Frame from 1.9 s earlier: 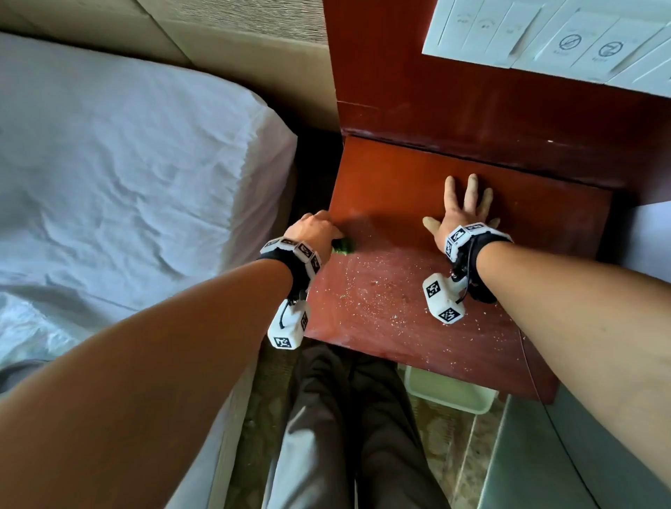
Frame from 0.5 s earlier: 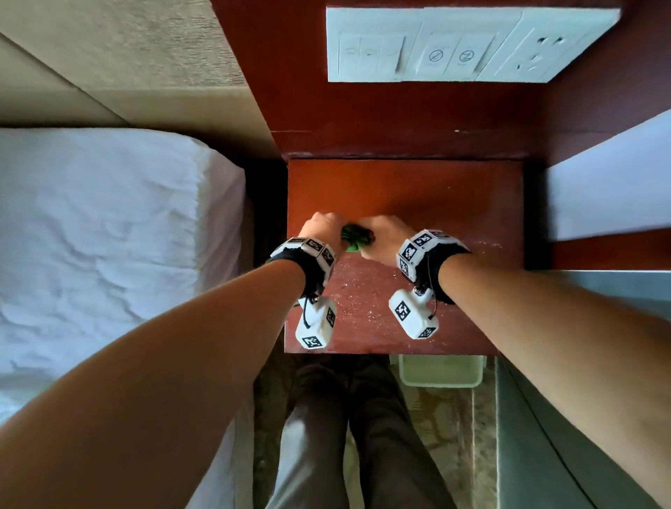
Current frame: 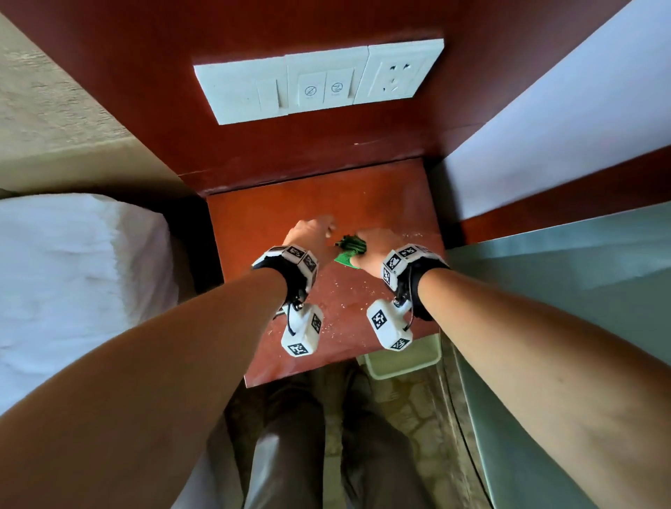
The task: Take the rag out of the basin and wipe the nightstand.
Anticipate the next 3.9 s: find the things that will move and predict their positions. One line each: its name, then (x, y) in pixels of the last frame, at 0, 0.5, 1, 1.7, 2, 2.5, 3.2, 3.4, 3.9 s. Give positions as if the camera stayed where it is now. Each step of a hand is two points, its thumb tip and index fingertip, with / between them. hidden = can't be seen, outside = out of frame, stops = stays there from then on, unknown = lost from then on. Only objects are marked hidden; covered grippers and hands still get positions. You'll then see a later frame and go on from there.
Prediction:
green rag: (350, 249) (440, 224) (434, 212) (430, 262) (432, 267) (422, 221) (418, 259) (424, 220) (403, 246)
left hand: (340, 245)/(335, 227) (372, 279)/(356, 226) (378, 301)/(348, 238) stops
right hand: (356, 256)/(359, 252) (441, 232)/(445, 227) (444, 217)/(436, 204) (439, 264)/(424, 257) (438, 269)/(426, 264) (429, 226)/(418, 215) (422, 261)/(416, 261) (431, 220)/(427, 217) (410, 250)/(399, 240)

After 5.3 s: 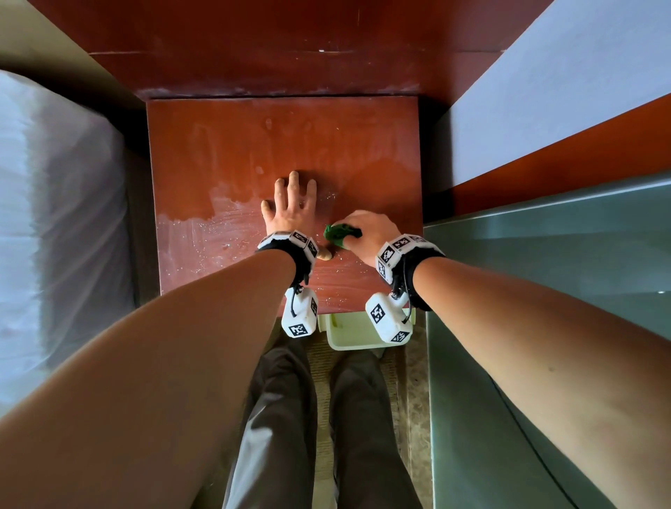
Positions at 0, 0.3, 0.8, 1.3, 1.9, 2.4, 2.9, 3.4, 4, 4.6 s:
green rag: (341, 233) (349, 218) (352, 173) (322, 253) (331, 183) (297, 252) (318, 191) (302, 197) (284, 217) (259, 238)
left hand: (330, 260)/(308, 181) (308, 256)/(289, 174) (284, 267)/(265, 182) (284, 268)/(266, 182) (284, 267)/(267, 184) (284, 269)/(266, 182) (250, 267)/(218, 185) (240, 271)/(209, 191) stops
right hand: (343, 232)/(331, 225) (356, 214)/(345, 205) (359, 176)/(354, 163) (328, 252)/(311, 244) (338, 185)/(331, 172) (303, 248)/(286, 242) (324, 192)/(322, 184) (313, 199)/(300, 184) (295, 216)/(281, 204) (269, 237)/(249, 227)

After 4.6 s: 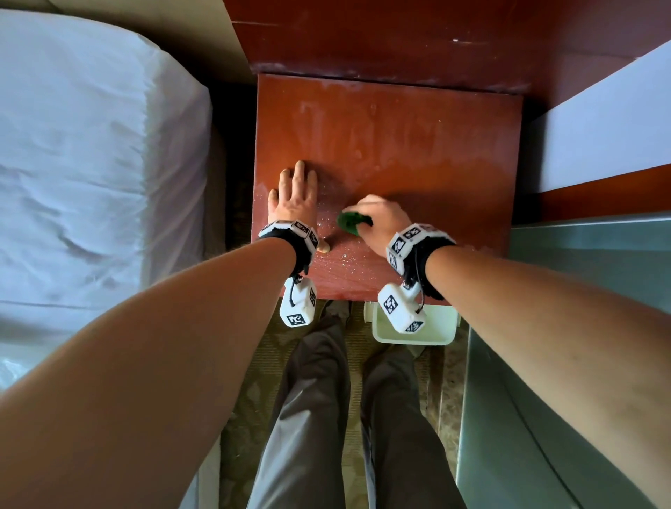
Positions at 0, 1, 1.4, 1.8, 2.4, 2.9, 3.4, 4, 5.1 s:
green rag: (353, 221) (373, 174) (334, 220) (351, 181) (317, 199) (312, 220) (296, 191) (326, 174) (296, 195)
left hand: (326, 251)/(307, 170) (304, 259)/(276, 178) (304, 259)/(277, 178) (303, 258)/(276, 178) (303, 260)/(276, 179) (303, 255)/(276, 179) (288, 198)/(288, 184) (312, 167)/(328, 160) (280, 196)/(297, 179)
right hand: (363, 221)/(344, 210) (383, 178)/(376, 162) (344, 220)/(325, 215) (357, 182)/(349, 171) (327, 202)/(310, 193) (310, 225)/(308, 214) (312, 205)/(306, 181) (347, 226)/(354, 176) (346, 226)/(355, 176)

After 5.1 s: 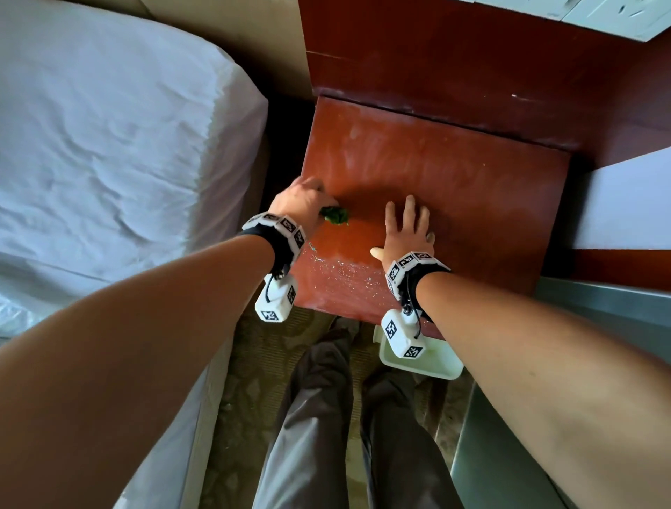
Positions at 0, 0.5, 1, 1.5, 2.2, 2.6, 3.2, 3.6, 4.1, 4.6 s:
green rag: (334, 214) (319, 216) (303, 257) (317, 237) (307, 242) (299, 265) (293, 302) (288, 265) (315, 303) (304, 234)
left hand: (319, 213)/(338, 199) (301, 212)/(321, 203) (289, 257)/(304, 240) (302, 239)/(318, 223) (288, 246)/(308, 228) (283, 268)/(299, 251) (279, 309)/(291, 291) (279, 282)/(283, 262) (306, 318)/(307, 301) (283, 243)/(298, 223)

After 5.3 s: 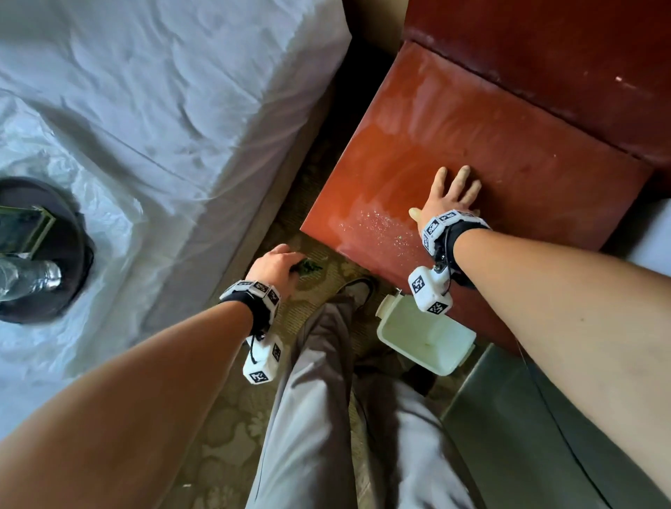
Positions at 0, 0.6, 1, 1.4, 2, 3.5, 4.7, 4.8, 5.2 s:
green rag: (306, 267) (325, 209) (373, 241) (326, 211) (366, 241) (436, 221) (564, 272) (565, 272) (527, 323)
left hand: (293, 273)/(305, 257) (319, 222)/(320, 202) (359, 253)/(370, 232) (320, 222)/(324, 208) (358, 249)/(360, 235) (427, 219)/(428, 207) (449, 314)/(497, 240) stops
right hand: (411, 209)/(446, 169) (412, 209)/(446, 169) (412, 208)/(445, 168) (412, 209)/(445, 168) (413, 209)/(446, 169) (466, 216)/(452, 188) (574, 282)/(567, 264) (572, 284)/(566, 266) (533, 330)/(526, 314)

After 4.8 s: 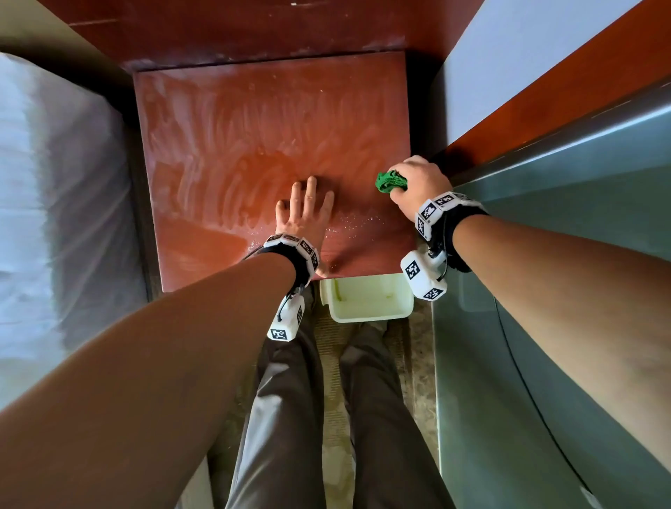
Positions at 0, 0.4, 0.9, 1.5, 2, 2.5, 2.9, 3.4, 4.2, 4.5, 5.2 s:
green rag: (391, 182) (394, 242) (401, 230) (376, 229) (380, 258) (378, 192) (354, 254) (362, 204) (330, 278) (335, 255) (320, 227)
left hand: (329, 279)/(326, 191) (330, 279)/(326, 190) (329, 280)/(326, 190) (329, 278)/(326, 190) (328, 275)/(323, 190) (304, 283)/(301, 194) (305, 284)/(302, 194) (303, 284)/(301, 194) (301, 285)/(301, 194) (292, 280)/(284, 193) (258, 286)/(250, 198)
right hand: (400, 189)/(391, 175) (400, 245)/(390, 235) (407, 235)/(404, 233) (382, 231)/(366, 219) (388, 257)/(373, 252) (388, 197)/(378, 180) (361, 253)/(344, 246) (369, 200)/(363, 191) (334, 274)/(320, 271) (337, 253)/(329, 250) (325, 230)/(313, 218)

